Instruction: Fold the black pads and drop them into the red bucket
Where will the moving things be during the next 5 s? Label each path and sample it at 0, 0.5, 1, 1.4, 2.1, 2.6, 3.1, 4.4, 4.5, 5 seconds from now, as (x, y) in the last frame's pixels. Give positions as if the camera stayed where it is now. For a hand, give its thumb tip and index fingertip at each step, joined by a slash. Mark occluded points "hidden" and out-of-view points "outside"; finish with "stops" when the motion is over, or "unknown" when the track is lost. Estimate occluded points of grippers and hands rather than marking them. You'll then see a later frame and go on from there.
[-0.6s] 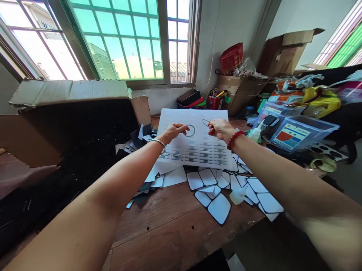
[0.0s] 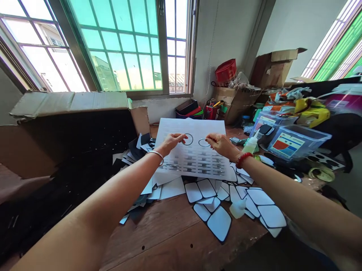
thin dark ring: (188, 139) (188, 139) (189, 140) (190, 139) (217, 147) (219, 150) hidden hidden hidden hidden
white pad with black rim: (266, 207) (266, 207) (266, 207) (266, 207) (266, 207) (266, 207) (266, 207) (246, 195) (248, 193) (250, 187)
left hand: (189, 134)/(188, 140) (188, 135)/(188, 140) (188, 136)/(189, 140) (190, 135)/(191, 138) (193, 157)/(195, 144) (194, 158)/(195, 145) (192, 153)/(194, 143) (213, 192)/(211, 179) (213, 210)/(208, 192) (188, 178)/(185, 175)
right hand: (206, 140)/(207, 144) (206, 144)/(206, 148) (209, 145)/(204, 147) (196, 139)/(194, 139) (220, 146)/(219, 150) (223, 152)/(217, 153) (244, 155)/(237, 145) (234, 182)/(238, 174) (237, 184)/(243, 176) (256, 204)/(248, 192)

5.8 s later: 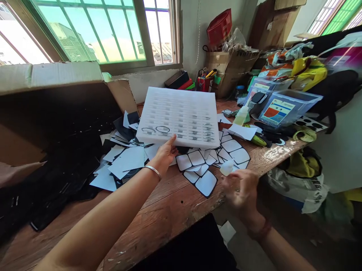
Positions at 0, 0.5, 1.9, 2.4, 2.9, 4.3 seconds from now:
white slotted foam tray: (180, 117) (182, 119) (188, 120) stops
small translucent glue bottle: (227, 169) (230, 161) stops
left hand: (175, 135)/(172, 138) (175, 130)/(174, 135) (189, 144)/(185, 139) (191, 149)/(187, 143) (185, 188)/(182, 183) (177, 159)/(178, 145)
right hand: (221, 177)/(225, 168) (193, 163)/(192, 154) unknown

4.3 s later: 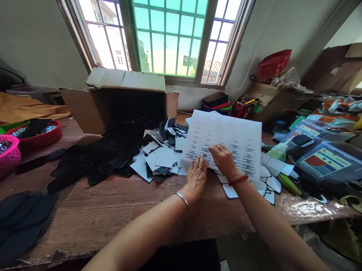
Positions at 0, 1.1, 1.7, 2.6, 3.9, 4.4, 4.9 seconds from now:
thin dark ring: hidden (193, 155) (195, 145) hidden hidden hidden hidden
black hinged pad: hidden hidden hidden hidden hidden (128, 204) (114, 209)
left hand: (203, 173)/(206, 160) (182, 166)/(187, 153) (182, 165)/(188, 153) (162, 178)/(160, 161) (78, 169)/(92, 162) (124, 197)/(132, 193) (122, 222)/(117, 200)
right hand: (211, 150)/(207, 152) (195, 155)/(194, 158) (198, 145)/(197, 147) (196, 157)/(192, 151) (147, 206)/(142, 203) (146, 206)/(145, 194) (119, 197)/(116, 200)

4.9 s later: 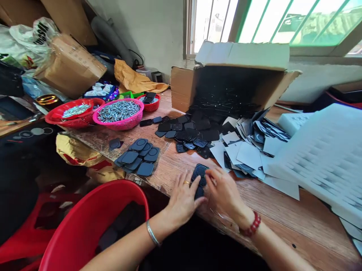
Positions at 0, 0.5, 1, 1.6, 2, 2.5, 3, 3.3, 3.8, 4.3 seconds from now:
black hinged pad: hidden hidden (234, 176) (225, 206) (211, 193) (212, 190) stops
black hinged pad: hidden hidden hidden hidden hidden hidden (235, 188) (253, 222) (235, 209) (235, 205)
left hand: (201, 194)/(199, 174) (202, 196)/(198, 176) (199, 196)/(196, 176) (207, 204)/(209, 186) (199, 182)/(203, 168) (195, 140)/(198, 136) (236, 186)/(230, 181) (228, 209)/(227, 208) (228, 221)/(226, 194) (183, 147)/(178, 140)
right hand: (205, 174)/(201, 174) (191, 133)/(188, 134) (250, 191)/(244, 185) (230, 201)/(223, 187) (210, 188)/(209, 173) (241, 205)/(234, 196) (256, 197)/(251, 189) (256, 196)/(245, 188) (228, 202)/(228, 184) (246, 200)/(244, 183)

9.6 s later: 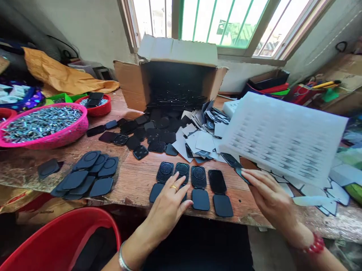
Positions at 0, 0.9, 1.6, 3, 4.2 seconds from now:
small translucent glue bottle: (310, 201) (310, 201) (310, 201) (252, 169) (250, 166)
black hinged pad: (236, 167) (233, 186) (239, 193) stops
left hand: (188, 200)/(191, 187) (217, 210)/(220, 188) (213, 202)/(218, 186) (239, 209)/(237, 191) (238, 209)/(237, 190)
right hand: (248, 183)/(239, 172) (229, 189)/(226, 178) (251, 196)/(250, 185) (254, 165)/(251, 169) (249, 163)/(252, 169)

